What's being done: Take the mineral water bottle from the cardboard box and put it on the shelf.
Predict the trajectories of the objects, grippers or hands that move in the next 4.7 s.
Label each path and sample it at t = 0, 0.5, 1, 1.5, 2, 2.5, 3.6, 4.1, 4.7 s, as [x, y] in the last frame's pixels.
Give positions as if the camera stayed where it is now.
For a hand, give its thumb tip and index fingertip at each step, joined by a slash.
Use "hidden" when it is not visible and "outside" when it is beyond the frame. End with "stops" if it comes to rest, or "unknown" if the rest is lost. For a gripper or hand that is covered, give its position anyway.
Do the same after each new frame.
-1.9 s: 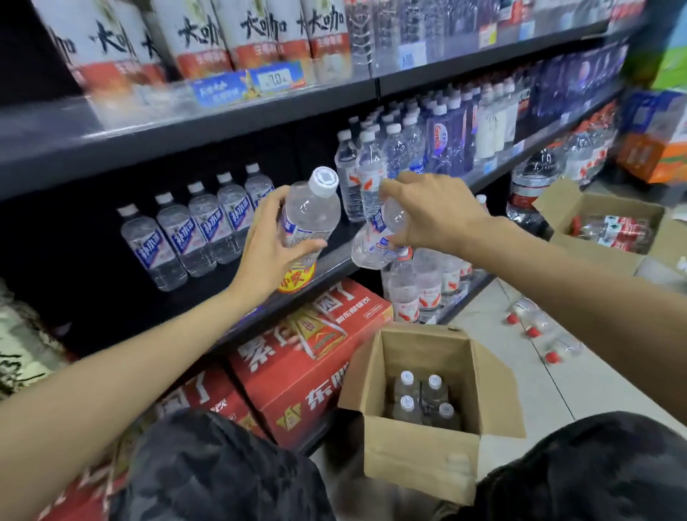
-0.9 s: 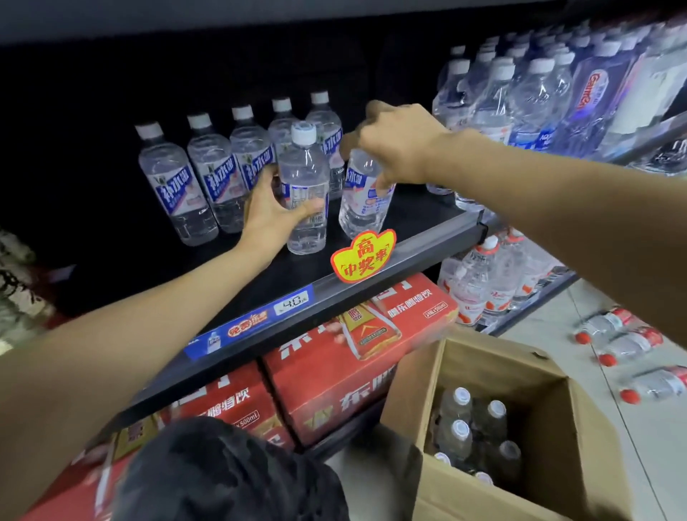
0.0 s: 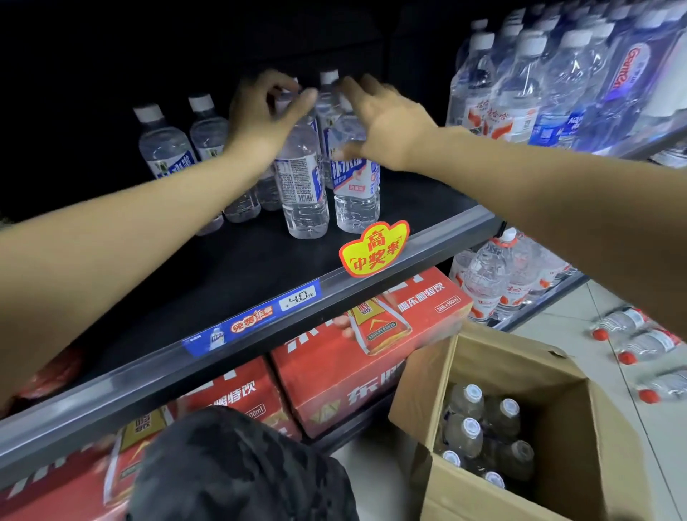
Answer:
clear water bottle with blue label: [299, 172] [301, 168] [314, 154] [318, 151] [321, 154] [310, 137] stops
clear water bottle with blue label: [354, 170] [364, 156] [357, 145] [356, 145] [360, 142] [365, 125] stops
left hand: [315, 96]/[298, 88] [298, 125]/[297, 95] [309, 111]/[312, 85] [313, 105]/[315, 79] [318, 118]/[327, 83] [423, 178]/[443, 150] [469, 426]/[483, 401] [467, 427]/[481, 411] [477, 413]/[483, 392]
right hand: [342, 156]/[339, 87] [386, 147]/[356, 82] [378, 131]/[346, 77] [371, 136]/[338, 77] [374, 147]/[361, 84] [485, 231]/[486, 199] [517, 449]/[507, 422] [494, 467]/[484, 438] [496, 481]/[486, 469]

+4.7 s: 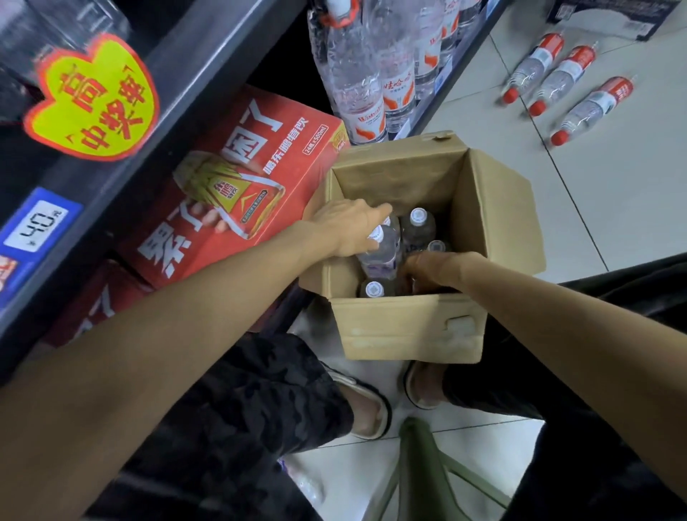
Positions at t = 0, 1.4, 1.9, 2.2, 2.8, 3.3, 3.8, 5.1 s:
clear water bottle with blue label: [378, 252] [31, 17] outside outside outside outside outside outside
clear water bottle with blue label: [413, 279] outside outside outside outside outside outside outside
left hand: [374, 239]/[375, 216] outside unknown
right hand: [413, 287]/[406, 281] outside unknown

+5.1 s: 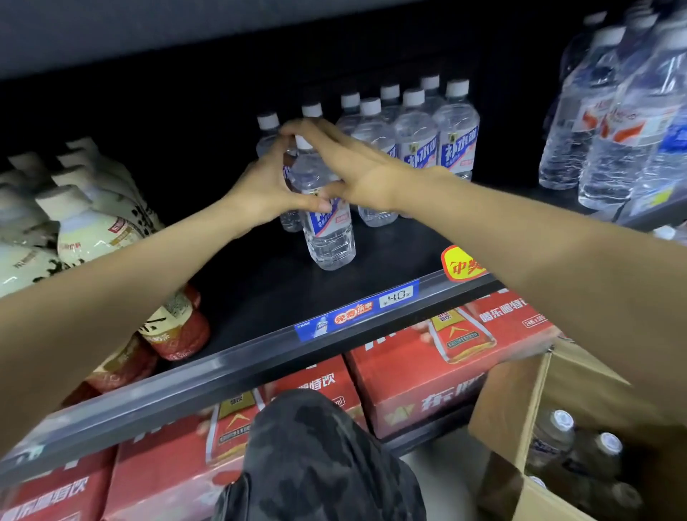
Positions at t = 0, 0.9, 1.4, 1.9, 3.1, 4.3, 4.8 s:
clear water bottle with blue label: [321, 204] [322, 181] [327, 176] [336, 179] hidden hidden [330, 174]
clear water bottle with blue label: [550, 439] [550, 439] [550, 439] [550, 439] [551, 432] [541, 428] [583, 381]
clear water bottle with blue label: [596, 459] [596, 459] [596, 459] [596, 459] [596, 455] [576, 445] [647, 413]
left hand: [331, 207]/[309, 144] [340, 175]/[309, 130] [334, 169]/[318, 130] [351, 182]/[353, 144] [573, 437]/[584, 411] [570, 422]/[576, 400] [626, 364]/[636, 342]
right hand: [328, 194]/[286, 130] [419, 210]/[411, 198] [422, 213]/[414, 205] [494, 212]/[482, 198] [647, 451]/[639, 439] [616, 439]/[602, 403] outside

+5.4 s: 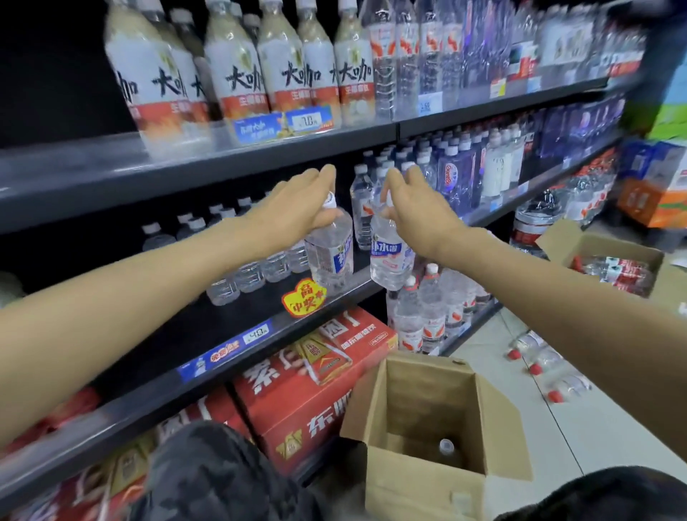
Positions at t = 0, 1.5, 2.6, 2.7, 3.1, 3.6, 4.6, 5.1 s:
clear water bottle with blue label: [330, 245] [178, 296] [175, 274] [175, 273] [174, 273] [162, 243] stops
clear water bottle with blue label: [392, 243] [231, 283] [230, 276] [230, 276] [216, 276] [206, 280] [178, 286] [167, 280]
left hand: [339, 212]/[322, 198] [178, 260]/[158, 243] [168, 266]/[163, 229] [167, 269]/[162, 230] [167, 269]/[163, 222] [209, 270]/[195, 232] [177, 276]/[156, 236] [235, 292]/[242, 268]
right hand: [398, 207]/[392, 192] [203, 247]/[209, 226] [201, 251]/[202, 230] [200, 250]/[203, 228] [197, 251]/[187, 236] [197, 259]/[203, 243] [218, 278]/[208, 265] [295, 291]/[285, 287]

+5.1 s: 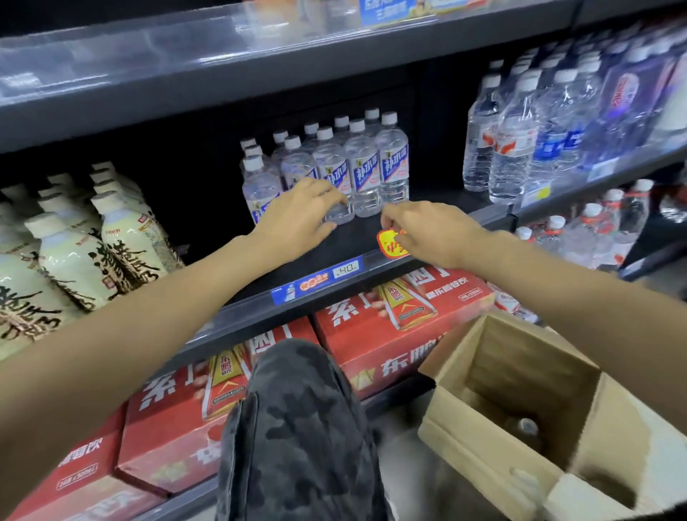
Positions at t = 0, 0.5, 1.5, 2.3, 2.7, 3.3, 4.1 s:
clear water bottle with blue label: hidden [467, 409] [467, 409] [491, 404] [502, 402] [554, 345] [521, 264]
clear water bottle with blue label: [524, 434] [524, 434] [524, 434] [532, 425] [572, 404] [619, 366] [613, 274]
left hand: [334, 222]/[342, 196] [333, 231]/[340, 207] [485, 350]/[497, 337] unknown
right hand: [400, 230]/[388, 223] [385, 215]/[374, 214] [514, 365]/[509, 358] [525, 417]/[515, 411] [578, 400]/[564, 392] [621, 351]/[610, 334] [644, 241]/[608, 221]

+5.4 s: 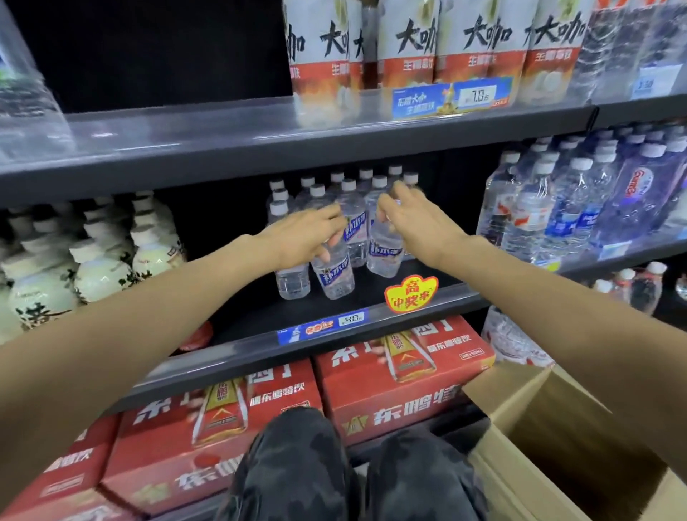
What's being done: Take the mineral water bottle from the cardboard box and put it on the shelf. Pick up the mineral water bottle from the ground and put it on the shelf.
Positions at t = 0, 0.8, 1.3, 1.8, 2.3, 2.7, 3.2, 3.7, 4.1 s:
clear water bottle with blue label: [332, 261] [337, 251] [329, 245] [327, 244] [326, 242] [326, 242] hidden hidden hidden
clear water bottle with blue label: [385, 238] [373, 242] [363, 236] [360, 236] [358, 244] [351, 245] hidden hidden hidden
left hand: [322, 254]/[329, 242] [339, 244]/[347, 202] [330, 237]/[335, 209] [330, 234]/[332, 207] [301, 237]/[314, 206] [168, 328]/[174, 304] outside/[7, 506] outside outside
right hand: [416, 226]/[388, 210] [365, 244]/[364, 199] [361, 227]/[351, 189] [360, 227]/[347, 189] [349, 232]/[339, 204] [227, 303]/[217, 285] outside outside outside

